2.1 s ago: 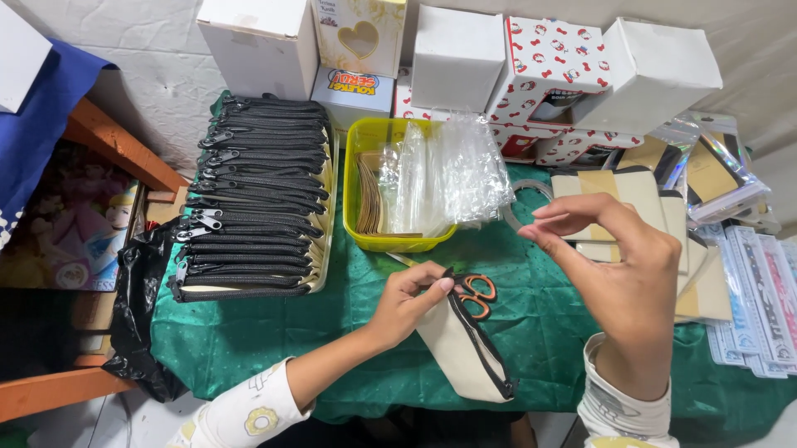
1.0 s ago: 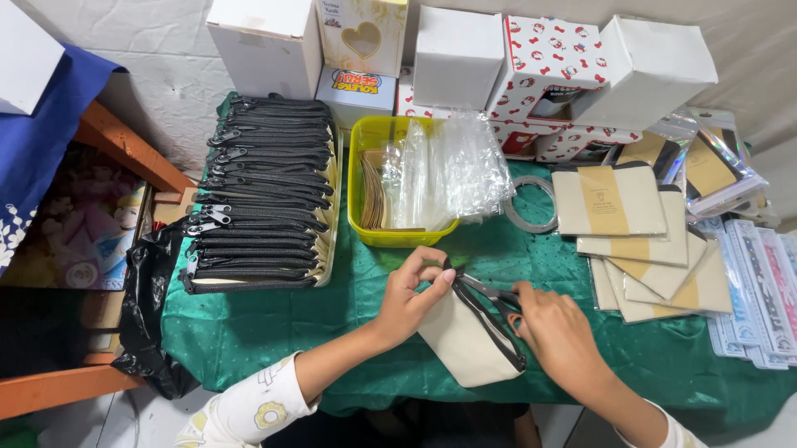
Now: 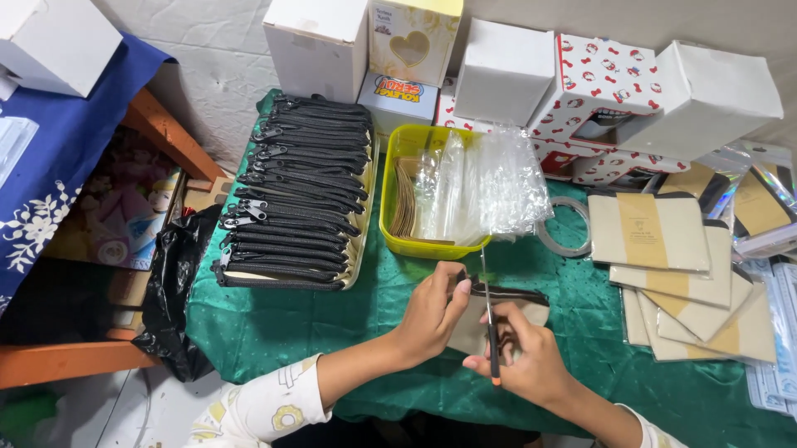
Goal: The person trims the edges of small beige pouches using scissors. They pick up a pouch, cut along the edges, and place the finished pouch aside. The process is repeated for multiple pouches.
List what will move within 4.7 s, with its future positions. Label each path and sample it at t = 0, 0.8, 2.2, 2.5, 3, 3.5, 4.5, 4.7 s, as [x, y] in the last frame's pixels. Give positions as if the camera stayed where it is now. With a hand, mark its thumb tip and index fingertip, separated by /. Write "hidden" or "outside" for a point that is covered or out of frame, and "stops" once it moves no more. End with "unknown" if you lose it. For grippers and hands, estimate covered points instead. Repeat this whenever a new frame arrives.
beige pouch with black zipper: [488, 319] [472, 328] [469, 339] stops
right hand: [463, 363]/[486, 327] [472, 365]/[485, 320] [479, 362]/[487, 329] [480, 369]/[485, 338] [478, 371]/[484, 335] [479, 364]/[488, 334] [479, 368]/[492, 338] [484, 370]/[490, 339]

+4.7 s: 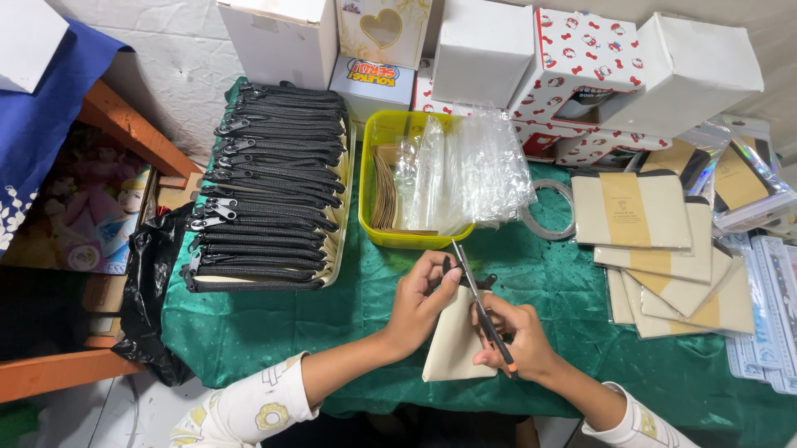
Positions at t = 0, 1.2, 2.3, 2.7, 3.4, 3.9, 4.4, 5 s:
left hand: [456, 273]/[457, 276] [459, 268]/[462, 260] [456, 266]/[456, 258] stops
right hand: [472, 362]/[477, 329] [461, 358]/[474, 319] [460, 335]/[482, 293] [463, 333]/[477, 297] [469, 345]/[481, 315] [471, 352]/[482, 320] [470, 344]/[481, 321] [462, 347]/[479, 320]

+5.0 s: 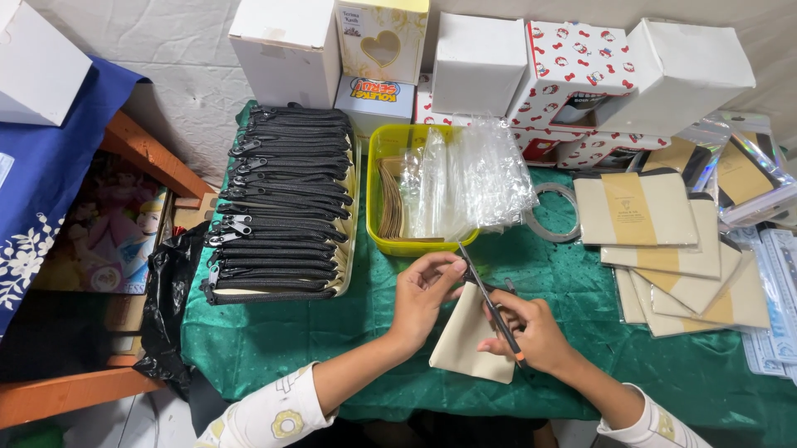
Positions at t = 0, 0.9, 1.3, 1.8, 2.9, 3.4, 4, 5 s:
beige pouch with black zipper: [470, 339] [480, 339] [497, 304] [496, 300] [498, 301] [493, 302] [493, 306] [483, 300]
scissors with black and orange handles: [492, 305] [512, 293] [506, 295] [495, 303] [499, 301] [495, 305] [496, 306] [488, 301]
left hand: [461, 267]/[462, 261] [480, 282]/[463, 257] [480, 278]/[477, 265] [472, 278]/[473, 268] [468, 275]/[468, 263] [468, 275]/[464, 265] [465, 273]/[463, 262] [465, 268]/[464, 257]
right hand: [474, 351]/[490, 325] [488, 324]/[496, 304] [484, 328]/[494, 307] [477, 354]/[492, 309] [483, 333]/[497, 322] [483, 354]/[491, 323] [480, 345]/[492, 318] [478, 336]/[486, 327]

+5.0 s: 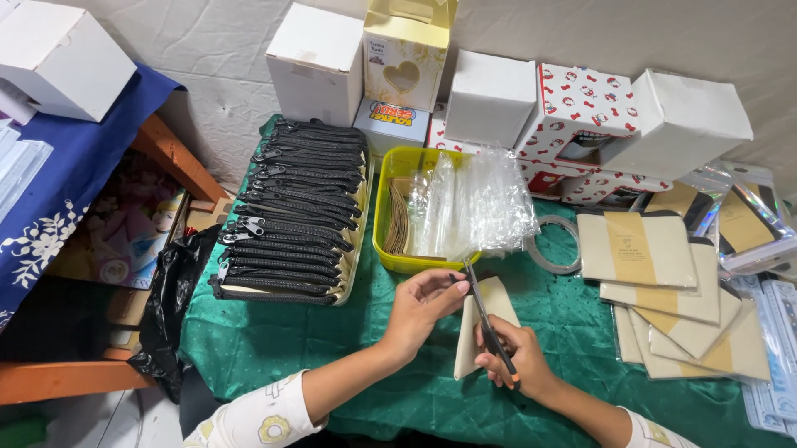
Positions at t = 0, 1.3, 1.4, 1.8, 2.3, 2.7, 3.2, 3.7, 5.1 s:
beige pouch with black zipper: [481, 321] [481, 335] [482, 334] [478, 338] [483, 343] stops
scissors with black and orange handles: [486, 324] [495, 322] [497, 323] [496, 329] [495, 332] [497, 337] [495, 336] [497, 339] [498, 344]
left hand: [465, 288]/[465, 277] [468, 297]/[470, 285] [468, 297]/[469, 288] [472, 298]/[471, 292] [473, 298]/[466, 295] [472, 302]/[467, 296] [473, 303]/[466, 298] [478, 310]/[469, 304] [476, 306]/[474, 296]
right hand: [473, 357]/[482, 349] [490, 368]/[491, 344] [498, 373]/[490, 345] [503, 383]/[489, 355] [496, 384]/[495, 361] [499, 385]/[496, 364] [502, 386]/[497, 367] [502, 392]/[487, 362] [493, 393]/[492, 371]

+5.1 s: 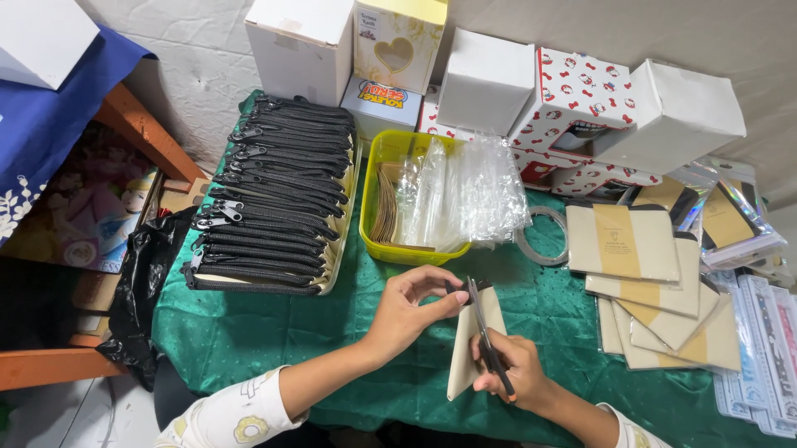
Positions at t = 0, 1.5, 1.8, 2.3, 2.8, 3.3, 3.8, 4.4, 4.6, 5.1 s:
beige pouch with black zipper: [470, 340] [453, 358] [452, 362] [442, 365] [435, 363] [452, 354] [441, 365] [422, 367] [421, 370] [414, 362]
scissors with black and orange handles: [484, 336] [489, 327] [485, 330] [476, 309] [471, 319] [475, 318] [468, 323] stops
left hand: [464, 298]/[462, 288] [450, 298]/[454, 290] [455, 300]/[449, 290] [444, 284]/[452, 291] [443, 284]/[446, 288] [455, 298]/[452, 289] [443, 289]/[434, 296] [437, 286]/[436, 289] [441, 290]/[436, 295] [436, 284]/[434, 291]
right hand: [478, 385]/[477, 362] [475, 351]/[489, 322] [494, 384]/[481, 341] [484, 343]/[465, 321] [480, 359]/[465, 333] [481, 354]/[473, 337] [487, 367]/[464, 343] [486, 361]/[455, 346] [480, 357]/[458, 343] [470, 352]/[465, 342]

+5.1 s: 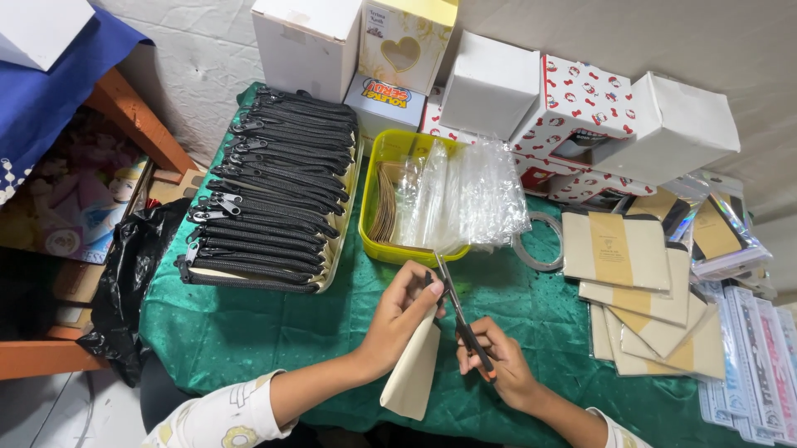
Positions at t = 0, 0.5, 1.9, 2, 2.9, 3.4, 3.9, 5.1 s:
beige pouch with black zipper: [413, 363] [423, 364] [437, 370] [439, 370] [443, 366] [436, 366] [437, 363] [440, 369]
left hand: [438, 286]/[435, 293] [448, 295]/[457, 314] [444, 298]/[431, 314] [444, 298]/[431, 314] [438, 294]/[441, 302] [447, 296]/[443, 317] [439, 294]/[450, 310] [442, 299]/[438, 311]

